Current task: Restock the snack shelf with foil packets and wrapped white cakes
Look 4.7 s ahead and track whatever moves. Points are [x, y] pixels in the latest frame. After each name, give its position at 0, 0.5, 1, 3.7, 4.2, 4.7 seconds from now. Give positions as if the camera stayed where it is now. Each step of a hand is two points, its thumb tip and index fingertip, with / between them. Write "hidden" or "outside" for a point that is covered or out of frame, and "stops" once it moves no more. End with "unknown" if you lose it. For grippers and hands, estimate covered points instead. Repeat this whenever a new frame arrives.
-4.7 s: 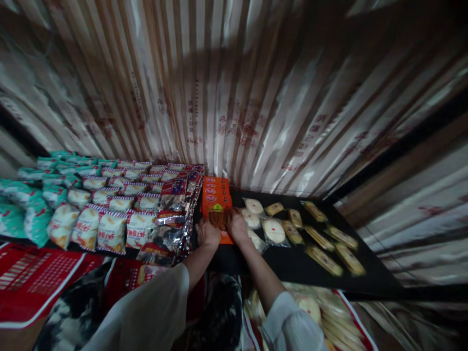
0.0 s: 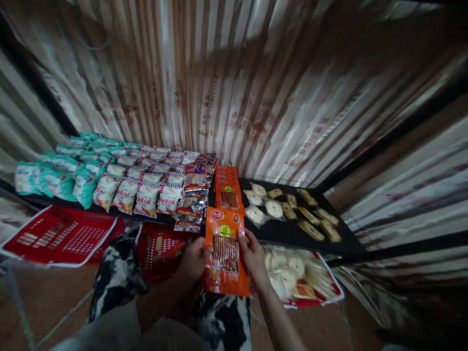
orange snack packet: [224, 251] [235, 211] [230, 205] stops
left hand: [210, 247]/[211, 249] [225, 216]/[224, 205] unknown
right hand: [239, 234]/[235, 230] [245, 204]/[244, 197] [241, 198]/[240, 192] unknown

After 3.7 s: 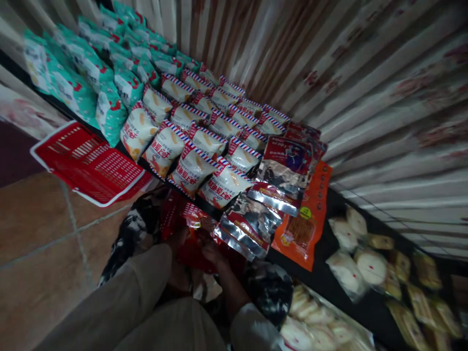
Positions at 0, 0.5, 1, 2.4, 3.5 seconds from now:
orange snack packet: hidden [197, 235] [206, 239] [303, 292] [297, 239]

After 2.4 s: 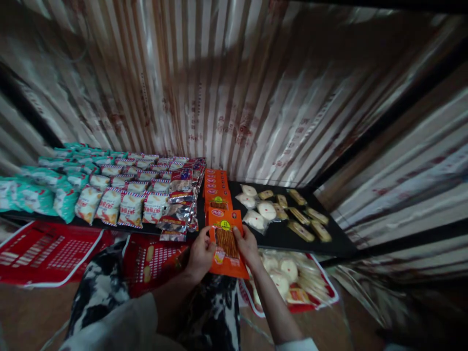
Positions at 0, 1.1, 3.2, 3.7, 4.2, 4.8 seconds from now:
orange snack packet: [226, 242] [221, 217] stops
orange snack packet: hidden hidden [169, 278] [171, 277] [170, 261] [187, 263]
left hand: [211, 242]/[211, 227] [209, 221]/[211, 215] [164, 259]/[166, 261] unknown
right hand: [235, 226]/[233, 227] [229, 208]/[228, 201] unknown

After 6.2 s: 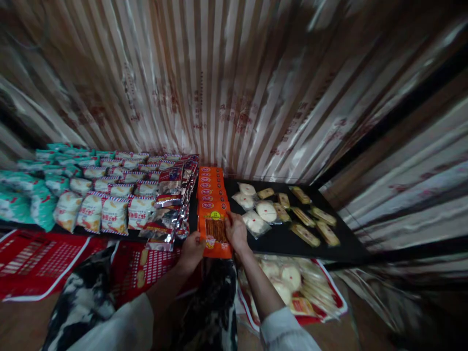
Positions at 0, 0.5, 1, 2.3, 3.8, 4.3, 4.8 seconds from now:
orange snack packet: [216, 230] [215, 232] [219, 232] [217, 232] [211, 234] [208, 233] [207, 236]
left hand: [205, 240]/[205, 242] [201, 247]/[202, 242] [221, 227]/[224, 218] [229, 230]/[220, 212] [220, 227]/[213, 211] stops
right hand: [228, 218]/[226, 211] [228, 220]/[226, 214] [227, 219]/[226, 214] [229, 204]/[224, 202] [227, 186]/[225, 183] [217, 186]/[219, 183] [198, 184]/[198, 178]

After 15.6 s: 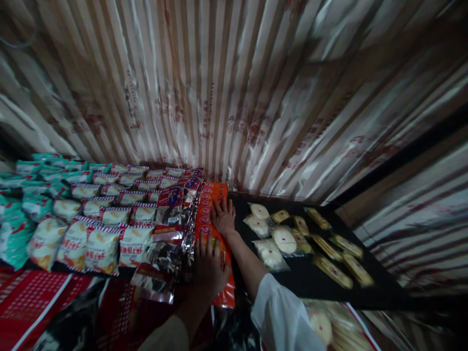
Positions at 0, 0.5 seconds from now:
right hand: [212, 210]/[214, 200] [227, 255]/[224, 242]

